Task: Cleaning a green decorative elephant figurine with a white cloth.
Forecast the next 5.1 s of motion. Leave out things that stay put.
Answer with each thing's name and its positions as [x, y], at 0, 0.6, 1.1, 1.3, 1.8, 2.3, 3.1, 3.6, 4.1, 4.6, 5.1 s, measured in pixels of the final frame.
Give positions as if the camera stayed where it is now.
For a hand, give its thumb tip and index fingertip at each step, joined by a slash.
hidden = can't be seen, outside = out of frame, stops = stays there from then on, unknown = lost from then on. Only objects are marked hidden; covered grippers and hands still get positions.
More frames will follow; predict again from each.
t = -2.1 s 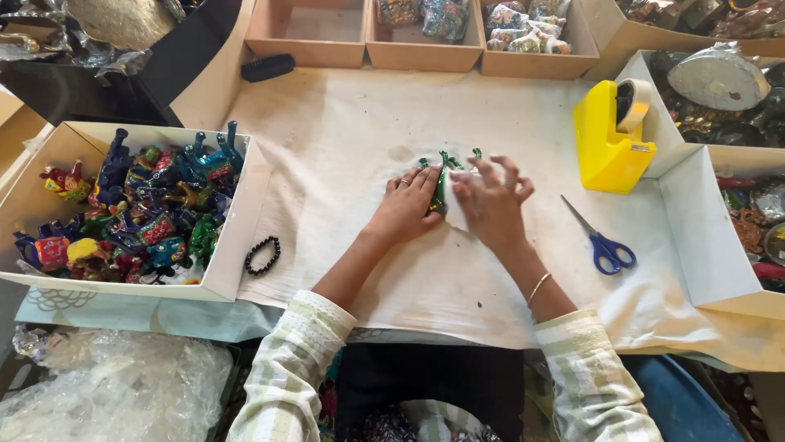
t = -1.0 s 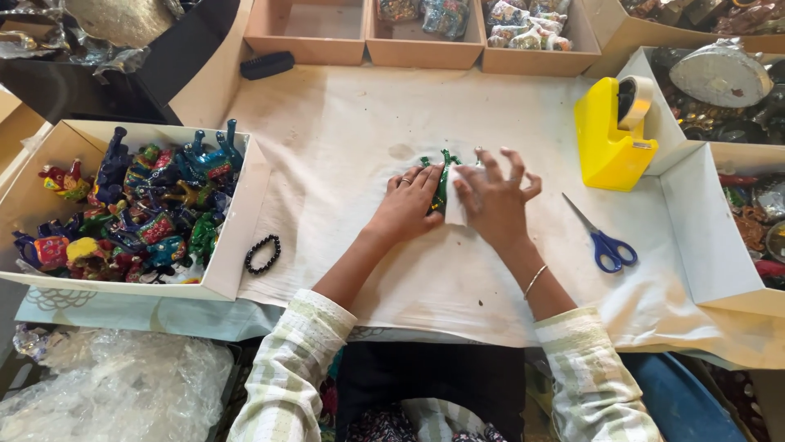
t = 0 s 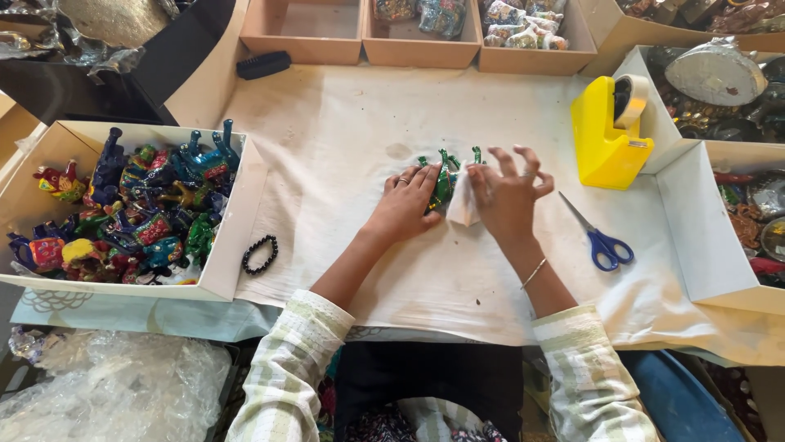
white cleaning cloth: [464, 198] [469, 197] [466, 190] [458, 185] [456, 188] [468, 180] [469, 180] [471, 182] [473, 175] [473, 176] [475, 166]
left hand: [437, 215]/[434, 162] [437, 216]/[435, 162] [439, 212]/[435, 163] [438, 215]/[435, 164] [440, 216]/[438, 165] [442, 218]/[431, 164] [451, 228]/[443, 165] stops
right hand: [474, 172]/[472, 173] [477, 172]/[481, 175] [469, 175]/[475, 162] [461, 182]/[464, 171] [459, 180]/[464, 174] [472, 169]/[477, 169] [468, 174]/[473, 172] stops

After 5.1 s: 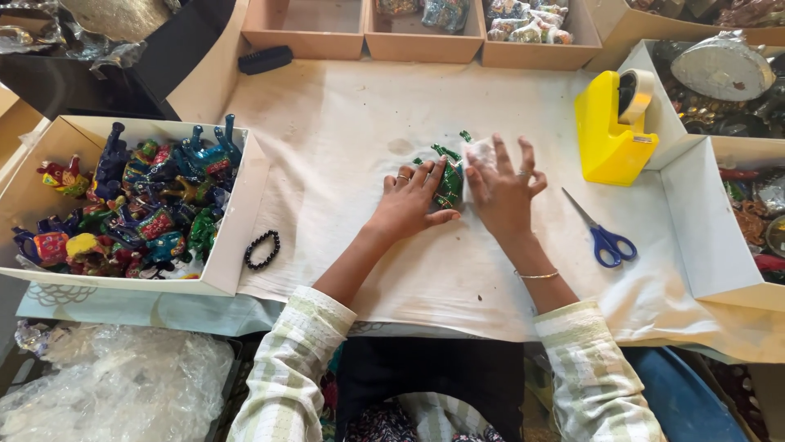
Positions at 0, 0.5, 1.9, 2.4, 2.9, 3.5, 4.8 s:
white cleaning cloth: [480, 162] [481, 160] [463, 160] [463, 161] [472, 158] [470, 158] [477, 155]
right hand: [470, 171]/[470, 157] [474, 168]/[474, 156] [448, 188]/[446, 167] [446, 190]/[444, 167] [461, 178]/[463, 160] [458, 182]/[461, 162] [464, 177]/[468, 157]

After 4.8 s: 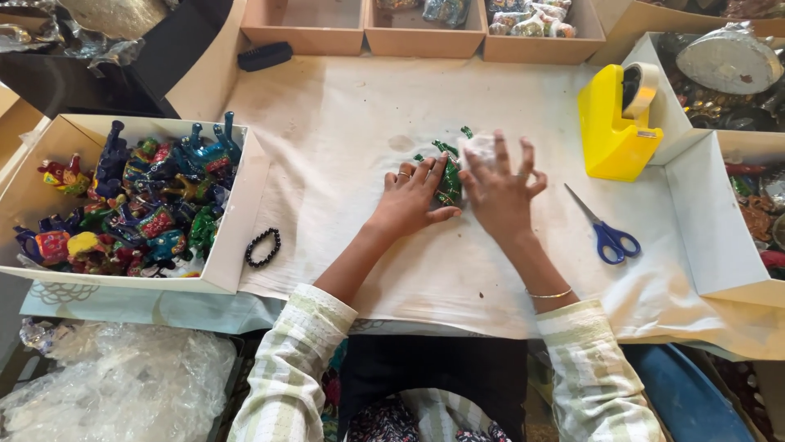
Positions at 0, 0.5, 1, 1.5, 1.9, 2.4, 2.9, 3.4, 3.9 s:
white cleaning cloth: [478, 152] [461, 157] [464, 155] [464, 158] [484, 154] [487, 156] [487, 155] [489, 154] [496, 156]
right hand: [466, 175]/[469, 154] [451, 184]/[449, 163] [448, 185]/[447, 161] [450, 183]/[451, 160] [468, 172]/[480, 146] [471, 172]/[482, 149] [475, 170]/[480, 155] stops

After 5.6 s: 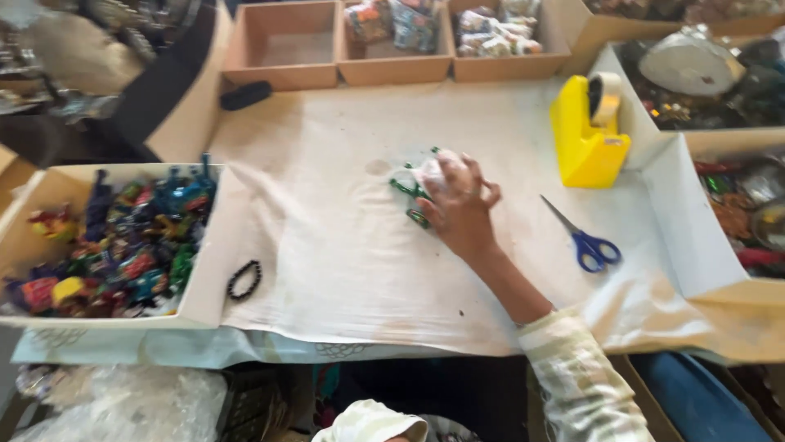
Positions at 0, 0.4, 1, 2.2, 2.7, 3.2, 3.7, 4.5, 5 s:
green elephant figurine: [421, 194] [422, 196] [413, 200] [409, 205] [402, 209] [405, 206] [407, 212] [415, 206] [414, 205]
white cleaning cloth: [439, 171] [444, 168] [432, 176] [431, 176] [418, 185] [428, 181] [416, 193] [445, 178] [444, 179]
right hand: [424, 198]/[427, 179] [425, 200]/[429, 174] [415, 213]/[423, 183] [424, 205]/[423, 182] [410, 216]/[408, 191] [414, 209]/[416, 183] [407, 220]/[408, 196] [433, 203]/[430, 183] [434, 199]/[434, 182]

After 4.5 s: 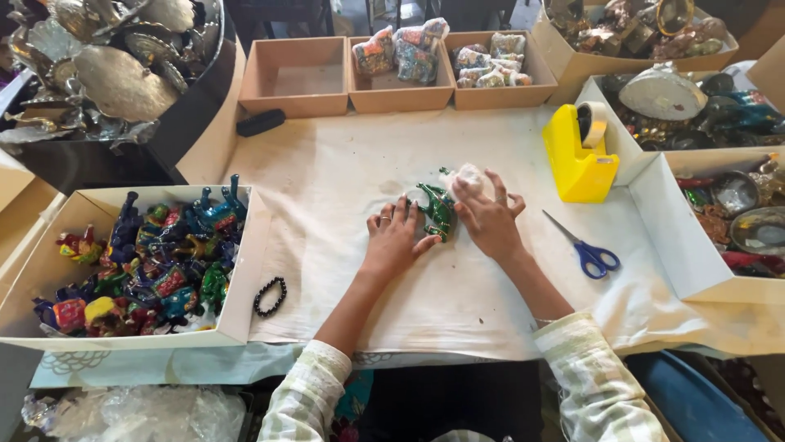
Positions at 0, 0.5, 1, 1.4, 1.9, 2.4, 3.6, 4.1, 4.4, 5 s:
white cleaning cloth: [469, 183] [468, 183] [464, 182] [441, 196] [443, 195] [460, 186] [459, 181] [461, 179] [439, 195] [452, 182]
left hand: [438, 240]/[412, 203] [437, 240]/[412, 203] [433, 240]/[411, 203] [431, 240]/[411, 203] [433, 240]/[412, 202] [434, 241]/[412, 203] [433, 240]/[412, 201] [433, 239]/[412, 201] [431, 237]/[411, 200] [416, 227]/[414, 213]
right hand: [458, 206]/[454, 187] [459, 202]/[457, 187] [453, 201]/[454, 186] [433, 219]/[433, 201] [436, 221]/[437, 203] [449, 209]/[450, 191] [460, 212]/[451, 187] [471, 213]/[453, 186] [449, 230]/[424, 206] [460, 213]/[450, 187]

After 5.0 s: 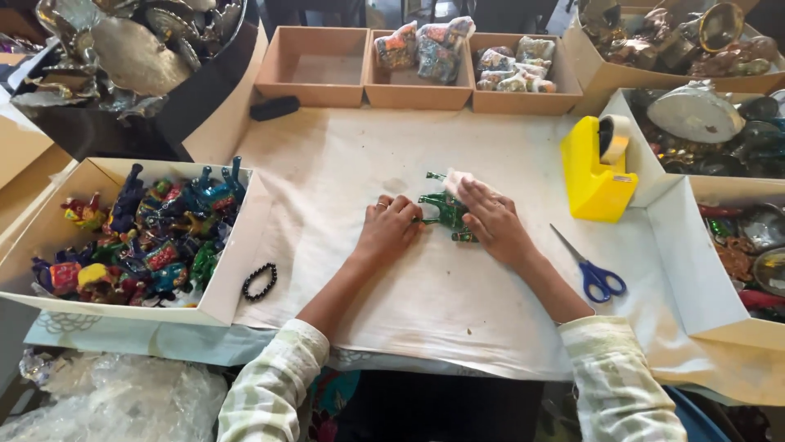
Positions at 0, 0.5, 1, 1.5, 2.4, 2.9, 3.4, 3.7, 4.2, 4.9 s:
green elephant figurine: [451, 210] [447, 214] [440, 227] stops
white cleaning cloth: [461, 185] [455, 182] [453, 188] [454, 205] [445, 222] [448, 220] [453, 214] [455, 207] [453, 202] [453, 196]
left hand: [420, 228]/[420, 214] [409, 221]/[417, 213] [406, 226]/[417, 213] [404, 227]/[419, 213] [413, 229]/[421, 217] stops
right hand: [466, 218]/[459, 191] [462, 220]/[455, 194] [461, 222]/[452, 197] [454, 233]/[443, 217] [448, 247]/[441, 242] [450, 244]/[444, 240] [454, 237]/[448, 232] [458, 228]/[452, 223] [455, 226]/[447, 218] [455, 225]/[447, 209]

